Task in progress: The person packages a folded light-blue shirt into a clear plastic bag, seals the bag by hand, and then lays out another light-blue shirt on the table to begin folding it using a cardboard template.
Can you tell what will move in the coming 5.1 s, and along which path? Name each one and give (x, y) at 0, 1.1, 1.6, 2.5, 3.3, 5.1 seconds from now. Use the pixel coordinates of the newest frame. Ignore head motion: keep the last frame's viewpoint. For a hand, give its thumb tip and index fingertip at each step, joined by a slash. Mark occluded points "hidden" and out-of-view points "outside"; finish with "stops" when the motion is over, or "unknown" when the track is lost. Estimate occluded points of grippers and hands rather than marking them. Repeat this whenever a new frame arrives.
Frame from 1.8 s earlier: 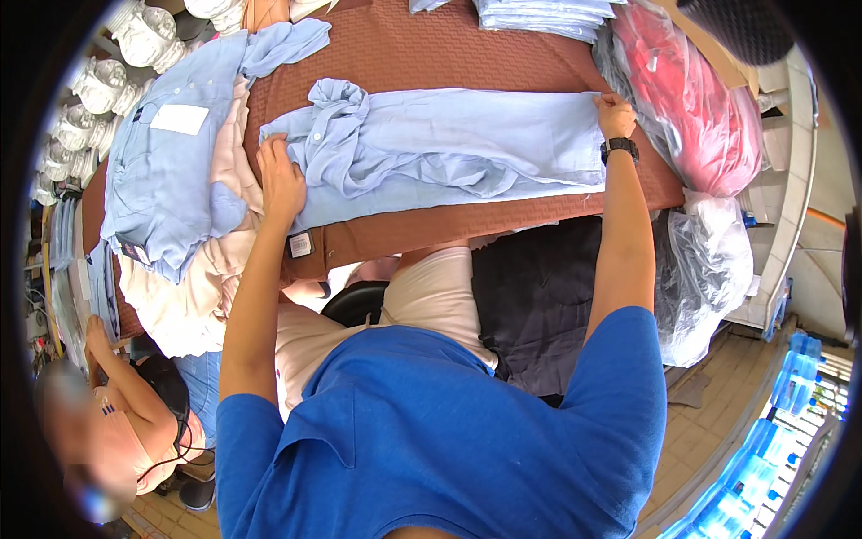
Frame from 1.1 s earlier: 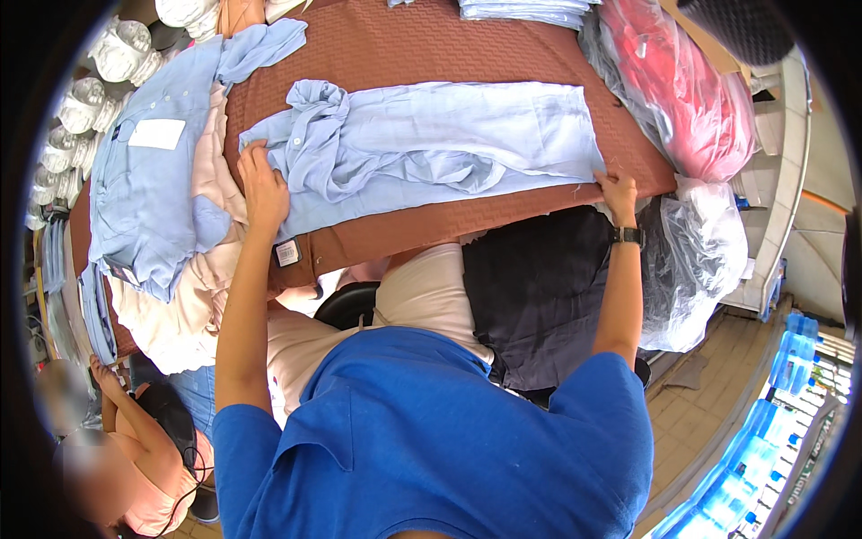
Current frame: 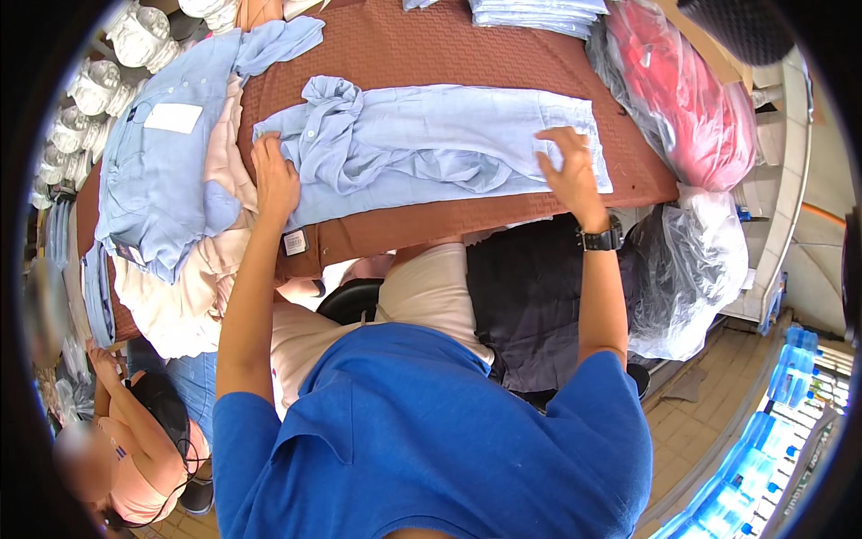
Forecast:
left hand: (285, 161)/(282, 135) (278, 161)/(278, 143) (280, 152)/(278, 142) (424, 89)/(417, 82) (424, 90)/(416, 87) (536, 170)/(540, 164)
right hand: (546, 156)/(543, 140) (480, 74)/(493, 78) (509, 107)/(519, 97) (588, 110)/(592, 110) (584, 104)/(588, 102) (592, 166)/(597, 162)

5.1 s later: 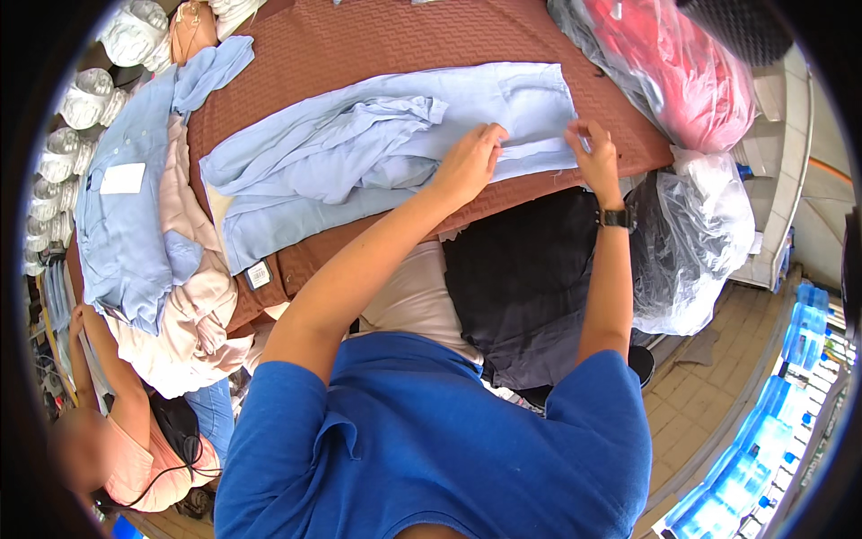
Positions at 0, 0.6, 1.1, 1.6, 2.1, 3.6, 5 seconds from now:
left hand: (503, 153)/(507, 146) (512, 187)/(520, 144) (504, 187)/(507, 141) (508, 166)/(511, 131) (502, 180)/(517, 153) (514, 112)/(551, 83) (529, 188)/(545, 167)
right hand: (570, 139)/(575, 133) (555, 128)/(581, 126) (578, 126)/(586, 113) (594, 140)/(590, 121) (569, 129)/(574, 123) (574, 69)/(544, 88) (563, 96)/(563, 85)

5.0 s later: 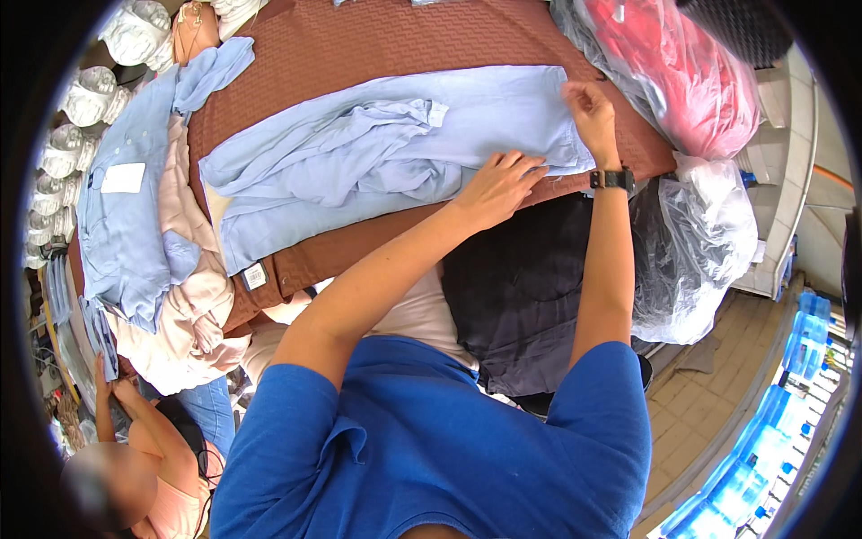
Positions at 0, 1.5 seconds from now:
left hand: (528, 193)/(544, 172) (447, 147)/(430, 98)
right hand: (564, 99)/(564, 89) (556, 122)/(576, 118)

